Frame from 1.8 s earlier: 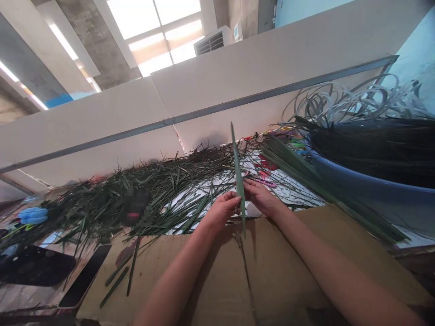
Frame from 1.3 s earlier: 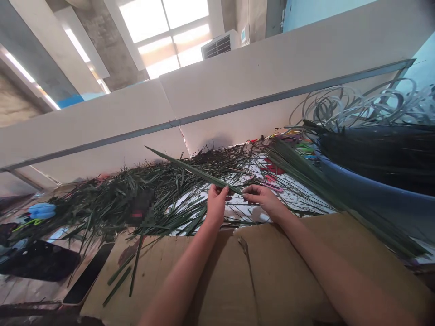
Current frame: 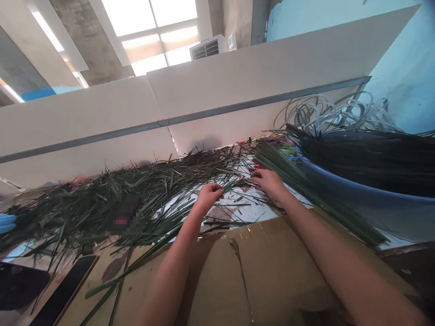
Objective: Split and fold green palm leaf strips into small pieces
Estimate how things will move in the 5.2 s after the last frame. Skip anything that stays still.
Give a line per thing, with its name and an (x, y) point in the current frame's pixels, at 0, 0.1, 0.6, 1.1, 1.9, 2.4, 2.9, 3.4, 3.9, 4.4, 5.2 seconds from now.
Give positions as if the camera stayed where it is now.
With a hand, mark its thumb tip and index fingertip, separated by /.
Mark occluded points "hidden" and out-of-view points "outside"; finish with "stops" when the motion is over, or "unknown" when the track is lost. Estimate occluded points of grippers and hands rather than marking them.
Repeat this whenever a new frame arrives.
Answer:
long green palm leaf: (160, 244) (159, 243) (156, 246) (177, 234) (161, 257) (161, 260) (162, 260) (163, 262) (162, 255) (172, 233) (190, 170)
small scissors: (256, 182) (256, 181) (253, 177) (249, 181) (239, 186) (239, 188) (240, 187) stops
left hand: (226, 191)/(224, 194) (225, 191)/(223, 194) (223, 191)/(224, 189) (233, 194)/(232, 194) (226, 188)/(224, 189) (228, 189)/(226, 189) (233, 193)/(232, 192) (233, 195)/(231, 195) (232, 201)/(233, 202) (231, 197)/(232, 193) (226, 184)/(225, 187)
right hand: (250, 180)/(250, 180) (254, 184)/(253, 183) (253, 177)/(255, 177) (237, 185)/(241, 186) (234, 186)/(236, 190) (234, 183)/(236, 192) (233, 184)/(240, 195) (233, 189)/(234, 186) (236, 187)/(240, 190) (235, 191)/(240, 194) (233, 189)/(237, 192)

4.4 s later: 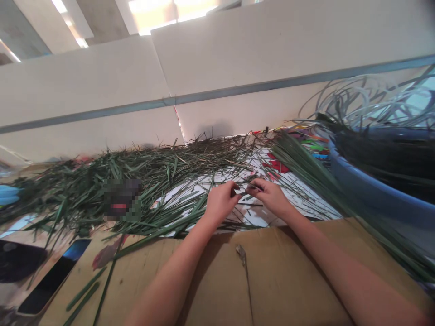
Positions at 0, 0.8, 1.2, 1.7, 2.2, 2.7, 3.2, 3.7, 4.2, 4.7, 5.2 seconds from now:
long green palm leaf: (170, 229) (195, 160) (217, 158) (232, 157) (244, 160) (243, 177) (248, 161) (246, 172) (231, 170) (192, 173) (163, 177)
small scissors: (254, 187) (256, 185) (261, 180) (283, 171) (273, 172) (259, 184) (259, 178) (257, 184) (291, 170) (344, 163) (371, 163)
left hand: (241, 195)/(242, 191) (237, 180)/(235, 183) (241, 184)/(236, 187) (244, 189)/(238, 192) (251, 198)/(243, 199) (248, 189)/(242, 191) (246, 190)/(240, 190) (246, 188)/(240, 191) (226, 179)/(220, 182) (194, 171)/(190, 172) (161, 168)/(159, 170)
right hand: (246, 189)/(251, 193) (245, 187)/(248, 190) (249, 183)/(251, 186) (271, 170)/(272, 172) (262, 174)/(257, 171) (246, 189)/(247, 190) (252, 182)/(249, 183) (246, 190)/(247, 191) (283, 171)/(285, 173) (330, 162)/(336, 168) (354, 162)/(364, 164)

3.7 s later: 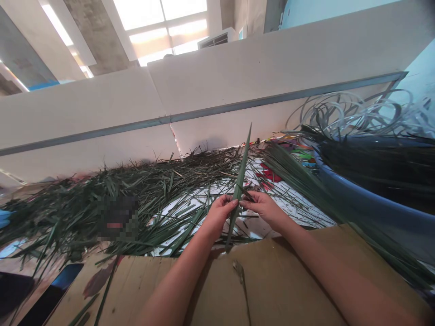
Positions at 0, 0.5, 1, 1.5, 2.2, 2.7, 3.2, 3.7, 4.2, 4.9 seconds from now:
long green palm leaf: (239, 185) (225, 184) (187, 188) (159, 193) (243, 168) (256, 182) (239, 179) (239, 179) (245, 171) (253, 155)
small scissors: (249, 196) (281, 180) (328, 172) (351, 172) (262, 183) (266, 188) (253, 193) (253, 194) (250, 197) (254, 192)
left hand: (240, 200)/(234, 203) (220, 193)/(215, 195) (189, 186)/(185, 187) (158, 184)/(155, 186) (237, 199)/(231, 197) (245, 205)/(246, 209) (242, 201)/(236, 204) (243, 202)/(237, 204) (239, 205)/(238, 206) (233, 199)/(230, 202)
right hand: (239, 203)/(241, 203) (273, 183)/(276, 184) (315, 172)/(321, 177) (337, 171)/(345, 173) (252, 187)/(249, 184) (254, 188)/(254, 188) (242, 200)/(243, 199) (241, 202)/(242, 202) (243, 203)/(242, 203) (248, 197)/(248, 199)

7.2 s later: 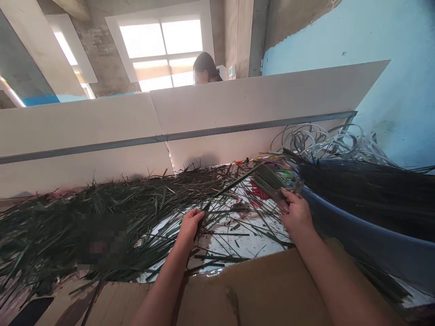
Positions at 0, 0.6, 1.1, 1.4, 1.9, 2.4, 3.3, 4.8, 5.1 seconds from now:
long green palm leaf: (216, 197) (162, 202) (184, 188) (207, 198) (209, 201) (210, 205) (194, 270) (216, 274) (217, 273)
small scissors: (291, 194) (318, 192) (278, 201) (244, 211) (235, 222) (231, 223) (255, 208) (250, 205) (251, 204)
left hand: (207, 212)/(202, 218) (170, 206)/(166, 210) (189, 205)/(186, 205) (216, 212)/(211, 210) (218, 212)/(215, 213) (220, 212)/(216, 214) (226, 219)/(233, 219) (238, 228)/(237, 232) (238, 229)/(239, 231)
right hand: (280, 189)/(286, 195) (303, 186)/(311, 193) (261, 198)/(267, 198) (234, 216)/(237, 212) (228, 225)/(233, 234) (225, 233)/(224, 232) (248, 210)/(245, 207) (239, 209)/(243, 210) (240, 208)/(243, 208)

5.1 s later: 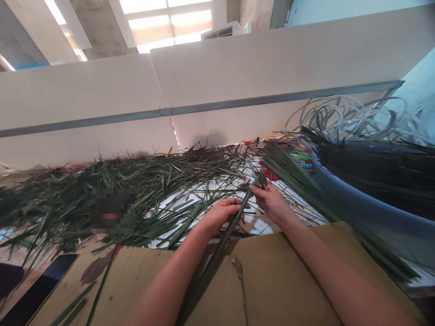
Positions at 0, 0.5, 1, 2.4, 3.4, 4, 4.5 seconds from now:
long green palm leaf: (222, 244) (218, 243) (226, 199) (206, 186) (241, 169) (262, 157) (266, 158)
small scissors: (262, 183) (259, 185) (291, 176) (244, 194) (250, 218) stops
left hand: (245, 207)/(246, 209) (246, 206)/(239, 210) (202, 181)/(207, 184) (216, 186)/(215, 190) (240, 198)/(238, 206) (243, 199)/(241, 207) (248, 204)/(241, 207)
right hand: (249, 186)/(252, 187) (247, 192)/(246, 189) (270, 177)/(286, 184) (237, 199)/(241, 197) (241, 196)/(237, 194) (245, 194)/(239, 188) (245, 194)/(246, 194)

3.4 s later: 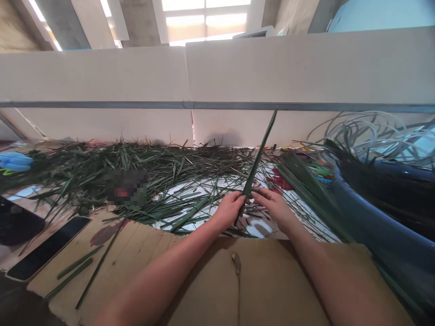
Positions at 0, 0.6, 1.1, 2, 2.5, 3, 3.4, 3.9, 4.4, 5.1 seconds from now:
long green palm leaf: (256, 168) (280, 158) (284, 160) (272, 164) (284, 182) (258, 187) (233, 175) (222, 188) (226, 192) (237, 200)
left hand: (249, 196)/(245, 204) (253, 197)/(248, 205) (257, 203)/(249, 205) (251, 201)/(243, 204) (241, 201)/(236, 202) (241, 185)/(240, 185) (203, 166)/(199, 170) (188, 164)/(186, 166) (204, 165)/(202, 166) (225, 172)/(220, 174)
right hand: (251, 194)/(246, 192) (255, 193)/(250, 186) (255, 192)/(255, 194) (249, 198)/(251, 199) (269, 183)/(270, 180) (268, 183)/(271, 182) (289, 178)/(279, 178) (282, 187)/(252, 191) (241, 212)/(239, 208) (239, 209)/(240, 203)

